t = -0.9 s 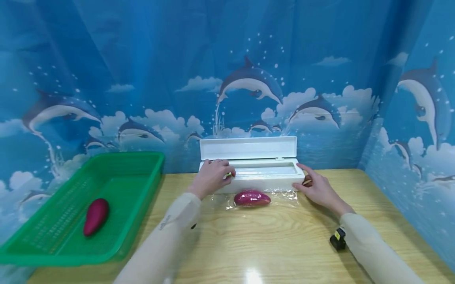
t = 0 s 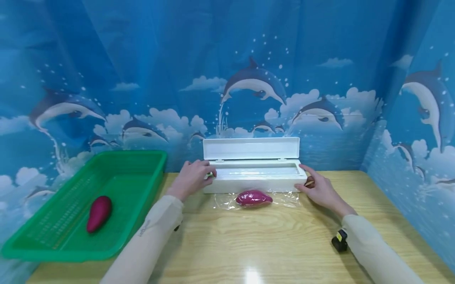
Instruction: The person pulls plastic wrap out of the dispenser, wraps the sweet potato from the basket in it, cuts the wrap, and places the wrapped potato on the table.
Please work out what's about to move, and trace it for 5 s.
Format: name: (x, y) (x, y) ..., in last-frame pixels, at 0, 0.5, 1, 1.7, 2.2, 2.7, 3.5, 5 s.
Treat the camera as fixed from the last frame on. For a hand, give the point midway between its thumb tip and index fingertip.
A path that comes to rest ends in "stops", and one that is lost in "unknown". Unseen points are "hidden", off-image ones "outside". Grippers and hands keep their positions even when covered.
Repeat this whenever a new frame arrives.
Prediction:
clear plastic wrap sheet: (257, 200) (257, 200) (257, 200) (257, 200) (257, 200) (257, 200) (257, 196) (245, 207)
left hand: (215, 180) (212, 181) (209, 180) (221, 181) (218, 200) (237, 191) (255, 197) (220, 205)
right hand: (297, 175) (297, 175) (298, 175) (297, 175) (299, 181) (302, 176) (304, 185) (262, 210)

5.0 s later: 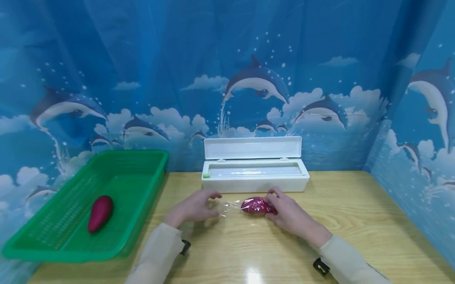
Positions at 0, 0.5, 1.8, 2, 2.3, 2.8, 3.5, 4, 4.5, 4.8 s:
purple sweet potato: (258, 206) (257, 207) (253, 213) (253, 211) (255, 209) (257, 208) (325, 188) (345, 183) stops
clear plastic wrap sheet: (247, 207) (245, 209) (253, 213) (253, 211) (255, 209) (257, 208) (325, 188) (345, 184) stops
left hand: (222, 206) (220, 210) (246, 205) (245, 202) (242, 203) (244, 198) (241, 185) stops
right hand: (264, 211) (263, 213) (256, 213) (258, 210) (259, 210) (263, 206) (333, 191) (352, 182) (349, 177) (349, 179)

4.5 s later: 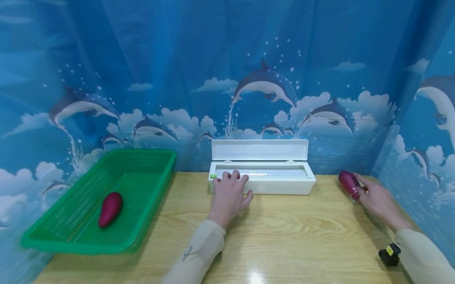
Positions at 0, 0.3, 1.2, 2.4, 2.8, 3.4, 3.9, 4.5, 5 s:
left hand: (248, 185) (248, 185) (247, 185) (235, 171) (222, 166) (221, 164) (220, 162) (220, 154) (219, 150)
right hand: (356, 181) (355, 183) (356, 178) (295, 168) (296, 168) (297, 169) (297, 166) (300, 159) (302, 153)

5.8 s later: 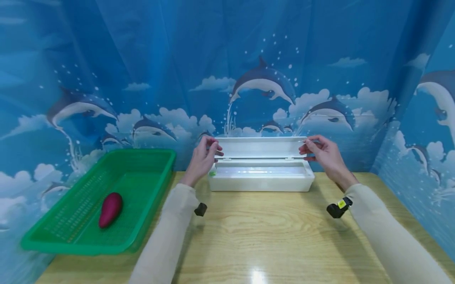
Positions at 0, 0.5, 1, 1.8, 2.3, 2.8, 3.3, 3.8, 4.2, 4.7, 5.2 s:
clear plastic wrap sheet: (260, 155) (260, 153) (260, 151) (260, 146) (260, 144) (260, 142) (260, 141) (260, 140) (261, 139) (262, 149) (265, 166)
left hand: (217, 142) (215, 139) (215, 134) (212, 126) (211, 121) (210, 116) (209, 113) (209, 110) (208, 111) (209, 131) (208, 160)
right hand: (305, 140) (306, 137) (308, 132) (311, 123) (312, 117) (314, 113) (316, 110) (319, 107) (322, 107) (328, 125) (333, 157)

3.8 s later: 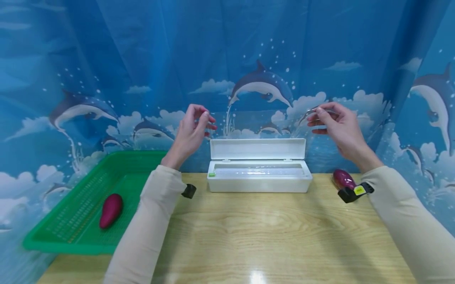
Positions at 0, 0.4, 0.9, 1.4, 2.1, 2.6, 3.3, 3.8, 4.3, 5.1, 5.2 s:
clear plastic wrap sheet: (259, 141) (259, 141) (261, 150) (263, 167) (262, 189) (262, 200) (263, 209) (264, 213) stops
left hand: (209, 112) (207, 113) (208, 132) (208, 161) (212, 197) (217, 222) (226, 236) (226, 238) (226, 237) (190, 221) (184, 219)
right hand: (315, 109) (318, 109) (325, 127) (329, 158) (323, 196) (320, 220) (311, 218) (316, 221) (306, 223) (305, 231) (305, 231)

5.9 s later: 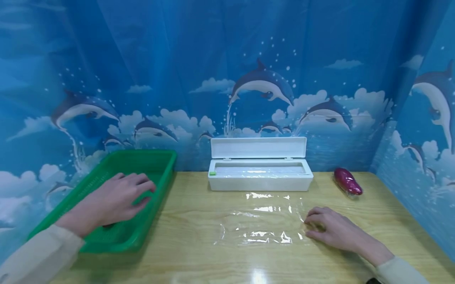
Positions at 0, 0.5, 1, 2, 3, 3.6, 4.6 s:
purple sweet potato: (112, 211) (112, 211) (115, 206) (114, 202) (126, 176) (146, 172) (192, 176)
left hand: (152, 199) (133, 194) (123, 209) (120, 213) (129, 187) (147, 185) (192, 189)

